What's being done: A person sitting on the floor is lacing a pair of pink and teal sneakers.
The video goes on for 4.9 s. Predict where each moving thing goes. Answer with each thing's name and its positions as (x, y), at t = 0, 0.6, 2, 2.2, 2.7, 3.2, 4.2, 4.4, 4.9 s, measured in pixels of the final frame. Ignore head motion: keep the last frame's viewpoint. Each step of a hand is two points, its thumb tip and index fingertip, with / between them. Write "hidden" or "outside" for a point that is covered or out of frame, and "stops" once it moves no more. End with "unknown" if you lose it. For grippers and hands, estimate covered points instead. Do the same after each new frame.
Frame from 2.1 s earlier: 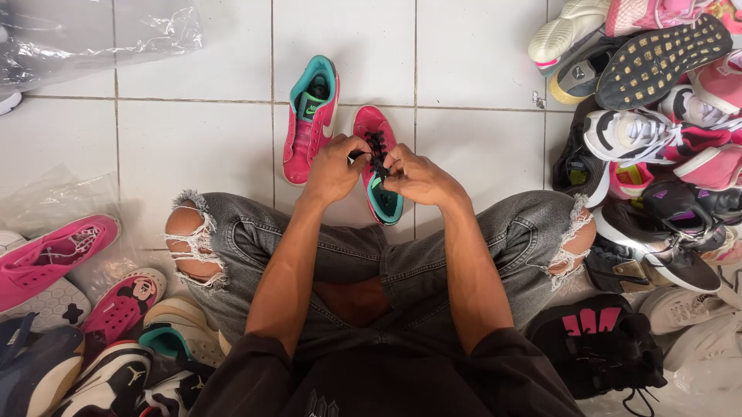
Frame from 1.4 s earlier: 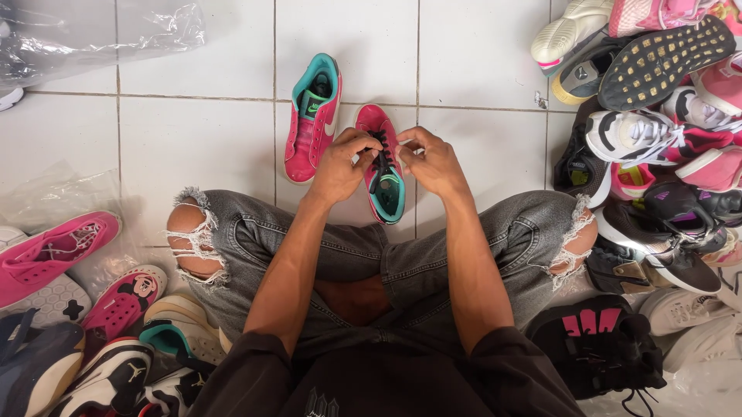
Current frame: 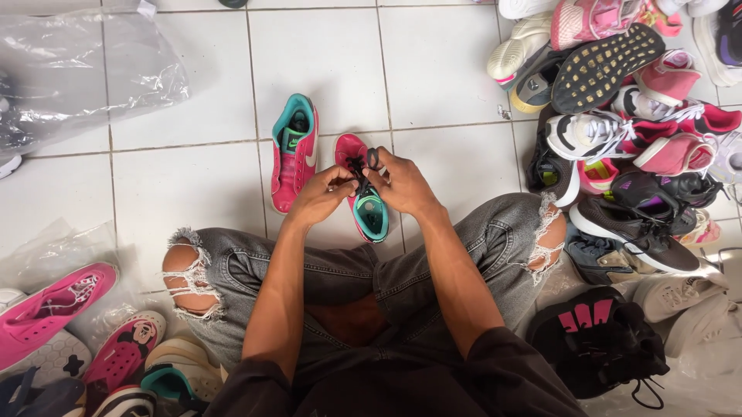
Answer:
left hand: (354, 186)/(355, 185) (354, 176)/(355, 180) (355, 194)/(358, 179) (361, 194)/(364, 178) (359, 200)/(354, 185) (349, 196)/(348, 193) (346, 200)/(345, 197) (346, 199)/(339, 201) (354, 196)/(352, 178)

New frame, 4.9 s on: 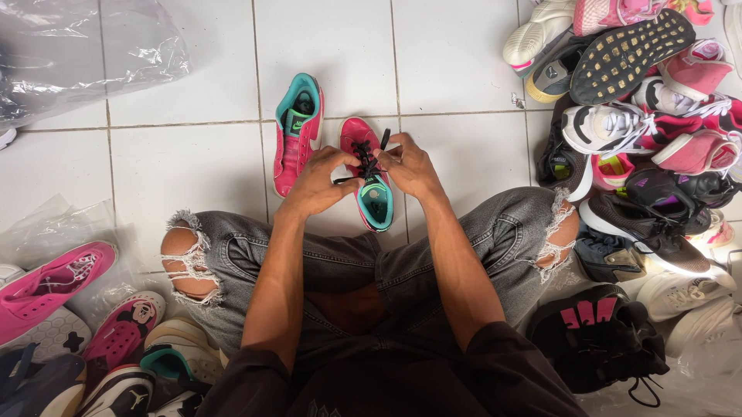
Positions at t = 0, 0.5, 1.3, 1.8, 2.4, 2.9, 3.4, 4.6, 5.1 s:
pink and teal sneaker: (368, 174) (366, 173) (367, 174) (368, 166) (366, 160) (366, 161) (365, 162) (375, 142) (384, 132)
pink and teal sneaker: (299, 133) (299, 133) (299, 133) (299, 133) (299, 133) (299, 133) (299, 133) (299, 138) (321, 151)
left hand: (360, 183)/(359, 164) (360, 174)/(363, 171) (363, 190)/(356, 157) (372, 188)/(372, 179) (366, 173)/(363, 168) (362, 178)/(360, 152) (367, 186)/(352, 149) (305, 155)/(268, 130) (319, 170)/(310, 162)
right hand: (378, 155)/(389, 142) (381, 167)/(374, 166) (389, 192)/(388, 168) (389, 182)/(388, 160) (379, 181)/(384, 155) (377, 177)/(385, 161) (370, 193)/(389, 192) (410, 155)/(410, 158) (412, 144)/(426, 131)

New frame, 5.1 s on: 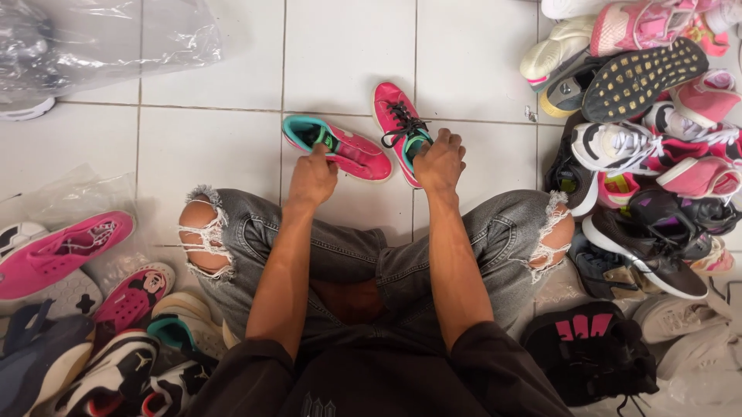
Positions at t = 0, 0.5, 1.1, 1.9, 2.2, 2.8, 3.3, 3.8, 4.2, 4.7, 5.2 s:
pink and teal sneaker: (337, 147) (341, 157) (362, 163) (353, 147) stops
black shoelace: hidden hidden hidden (367, 171) (367, 156) (360, 146) (360, 137) (365, 144) (353, 127) (338, 116) (357, 154)
left hand: (334, 165)/(325, 157) (354, 173)/(353, 185) (345, 171)/(351, 160) (351, 166)/(355, 160) (364, 160)/(369, 157) (352, 136)/(365, 125) (347, 133)/(356, 112) (367, 156)/(372, 158) (360, 146)/(366, 146) (344, 130)/(340, 109) (368, 160)/(370, 154)
right hand: (427, 146)/(440, 135) (373, 168)/(378, 149) (361, 187)/(379, 165) (375, 181)/(370, 177) (372, 156)/(372, 150) (356, 165)/(351, 153) (387, 138)/(380, 126) (384, 141)/(377, 127) (371, 153)/(369, 123) (380, 143)/(375, 145) (369, 156)/(367, 170)

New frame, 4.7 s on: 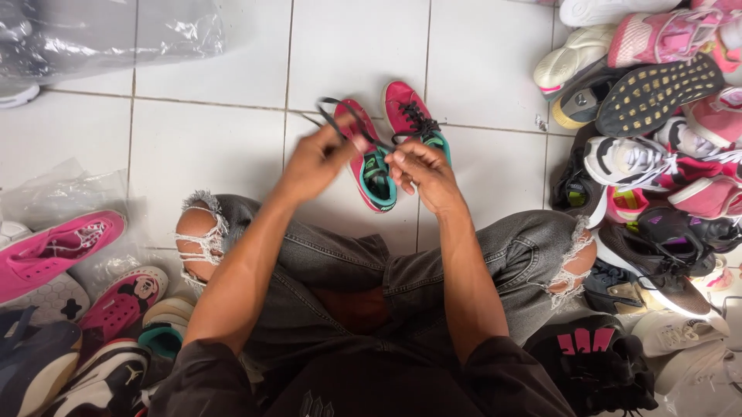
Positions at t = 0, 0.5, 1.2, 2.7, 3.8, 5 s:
black shoelace: (354, 125) (372, 166) (332, 131) (335, 147) (336, 145) (350, 149)
left hand: (360, 141)/(356, 118) (383, 174)/(386, 167) (327, 131)/(309, 110) (376, 177)/(387, 167) (360, 168)/(377, 149) (345, 146)/(352, 140)
right hand: (395, 155)/(390, 157) (383, 168)/(380, 182) (396, 156)/(389, 163) (382, 169)/(380, 182) (381, 170)/(374, 175) (385, 164)/(381, 174)

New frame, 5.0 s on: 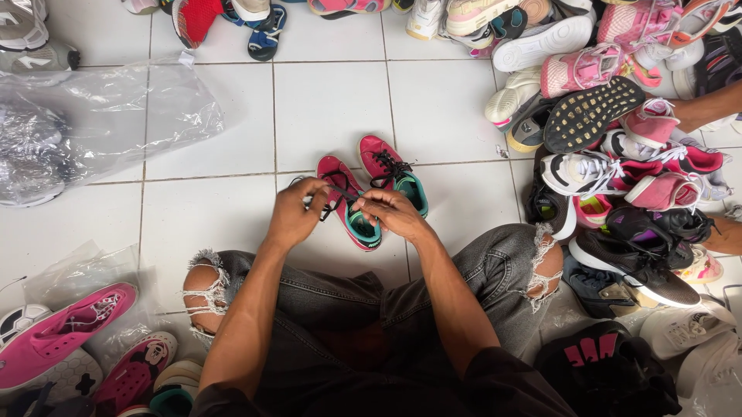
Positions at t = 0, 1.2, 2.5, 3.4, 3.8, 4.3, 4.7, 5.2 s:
pink and teal sneaker: (349, 200) (349, 200) (346, 203) (351, 211) (352, 209) (359, 224) stops
black shoelace: (329, 195) (320, 192) (319, 198) (309, 197) (303, 194) stops
left hand: (325, 192)/(330, 186) (344, 208)/(350, 204) (316, 196)/(318, 196) (303, 187)/(292, 187) (335, 206)/(339, 200) (324, 209)/(327, 209) (328, 213)/(330, 217) (326, 214)/(328, 218)
right hand: (361, 202)/(358, 212) (356, 208)/(354, 212) (351, 231)/(352, 220) (361, 232)/(364, 225) (355, 231)/(355, 217) (366, 230)/(368, 231) (357, 216)/(355, 196) (350, 230)/(346, 201)

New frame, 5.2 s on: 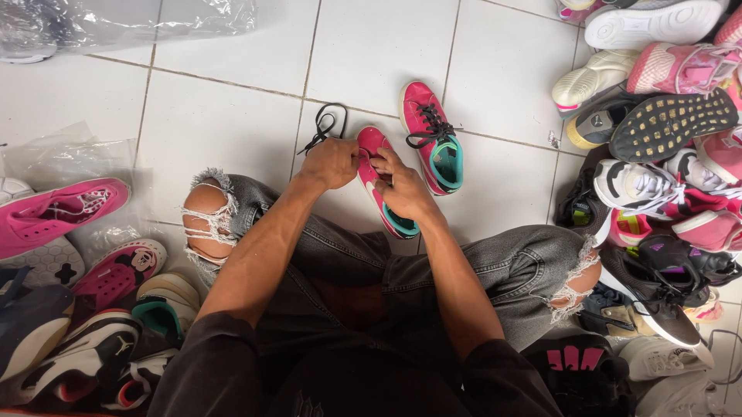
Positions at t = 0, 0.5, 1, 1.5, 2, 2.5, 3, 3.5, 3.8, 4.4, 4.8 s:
pink and teal sneaker: (384, 181) (386, 181) (383, 182) (381, 188) (373, 190) (387, 166) (392, 178) (394, 180) (392, 180) (374, 167) (388, 167)
black shoelace: (327, 127) (328, 125) (328, 128) (326, 135) (315, 143) (314, 140) (318, 141) (318, 142) (318, 140) stops
left hand: (353, 158)/(353, 163) (352, 156)/(352, 159) (349, 156)/(352, 155) (354, 161)/(354, 164) (348, 181)/(340, 182) (355, 153)/(352, 155) (367, 140)/(362, 145) (376, 153)/(374, 157) (359, 174)/(363, 163) (338, 153)/(338, 151) (348, 162)/(351, 161)
right hand: (377, 184)/(379, 150) (377, 182)/(377, 154) (379, 183)/(377, 160) (377, 188)/(372, 175) (370, 197)/(370, 190) (392, 187)/(380, 181) (395, 200)/(386, 184) (377, 167)/(375, 158) (378, 173)/(378, 168) (377, 167)/(376, 161) (381, 164)/(382, 159)

